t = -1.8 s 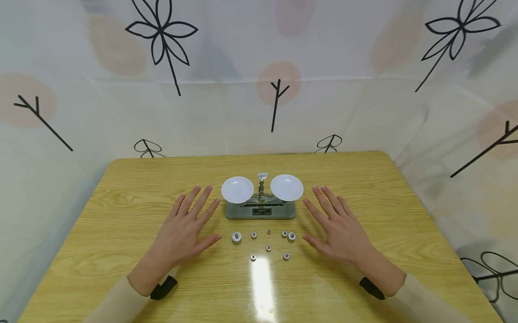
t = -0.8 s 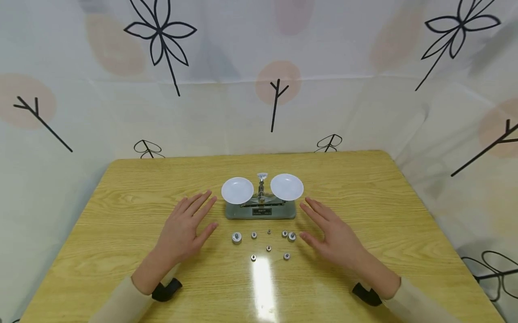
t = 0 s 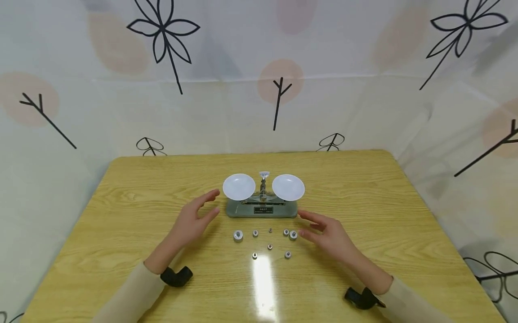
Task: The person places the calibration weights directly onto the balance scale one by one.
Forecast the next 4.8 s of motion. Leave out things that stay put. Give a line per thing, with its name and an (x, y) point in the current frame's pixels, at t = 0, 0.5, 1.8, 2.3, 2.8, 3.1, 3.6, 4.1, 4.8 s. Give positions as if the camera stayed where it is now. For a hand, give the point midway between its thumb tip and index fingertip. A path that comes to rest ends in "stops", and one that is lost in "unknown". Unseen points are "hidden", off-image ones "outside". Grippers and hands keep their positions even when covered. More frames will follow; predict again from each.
large silver calibration weight: (294, 235) (294, 235) (294, 236) (293, 236) (296, 235) (299, 232) (303, 225) (308, 215) (312, 194)
left hand: (225, 201) (235, 199) (243, 205) stops
right hand: (305, 224) (303, 230) (298, 238) (298, 239) (301, 237) (304, 235) (309, 226) (314, 216) (318, 196)

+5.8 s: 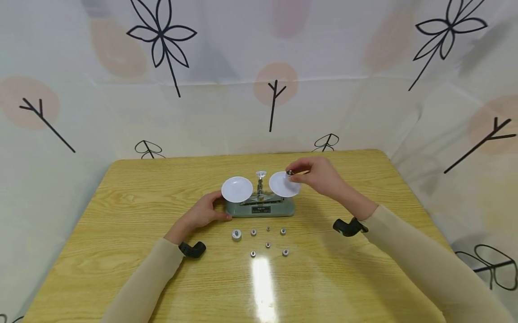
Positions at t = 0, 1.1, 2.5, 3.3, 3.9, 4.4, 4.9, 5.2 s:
large silver calibration weight: (290, 174) (281, 181) stops
right hand: (295, 176) (288, 183) (288, 183) (307, 176) (315, 189) (311, 205) (301, 221) (295, 227)

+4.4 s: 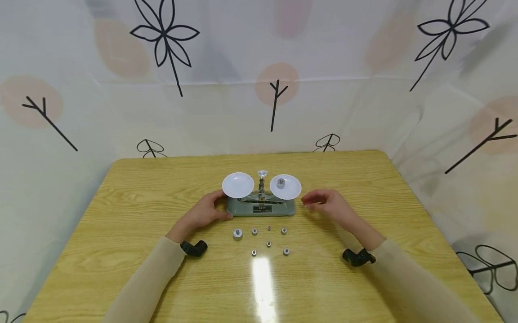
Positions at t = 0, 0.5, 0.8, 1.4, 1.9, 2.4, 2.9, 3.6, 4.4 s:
medium silver calibration weight: (284, 231) (284, 231) (284, 231) (284, 231) (285, 232) (286, 231) (289, 228) (292, 225) (300, 217)
right hand: (312, 205) (302, 220) (297, 226) (291, 234) (291, 235) (292, 234) (293, 230) (297, 226) (307, 218)

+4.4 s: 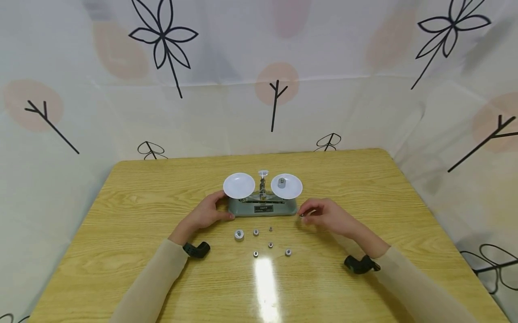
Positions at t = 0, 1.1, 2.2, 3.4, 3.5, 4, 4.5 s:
medium silver calibration weight: (301, 217) (311, 201) (307, 190) (298, 185) (297, 185) stops
right hand: (308, 218) (318, 203) (313, 191) (306, 186) stops

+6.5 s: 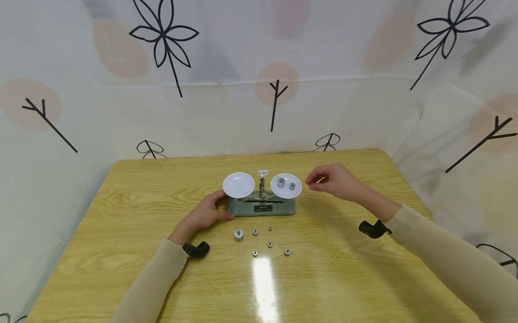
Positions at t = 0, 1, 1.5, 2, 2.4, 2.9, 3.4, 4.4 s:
right hand: (316, 187) (315, 209) (305, 224) (296, 239) (293, 251) (293, 254) (295, 254) (298, 245)

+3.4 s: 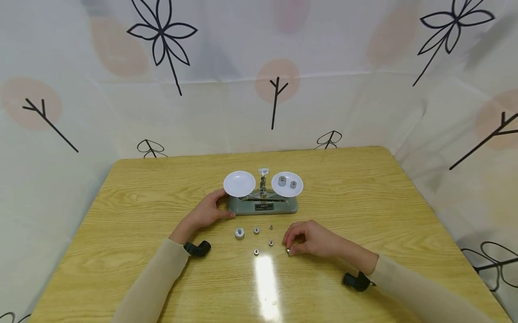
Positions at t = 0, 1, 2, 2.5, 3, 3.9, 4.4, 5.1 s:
small silver calibration weight: (288, 251) (291, 243) (297, 223) (300, 198) (298, 190) (290, 186) stops
right hand: (296, 253) (299, 244) (304, 224) (309, 199) (305, 190) (298, 186) stops

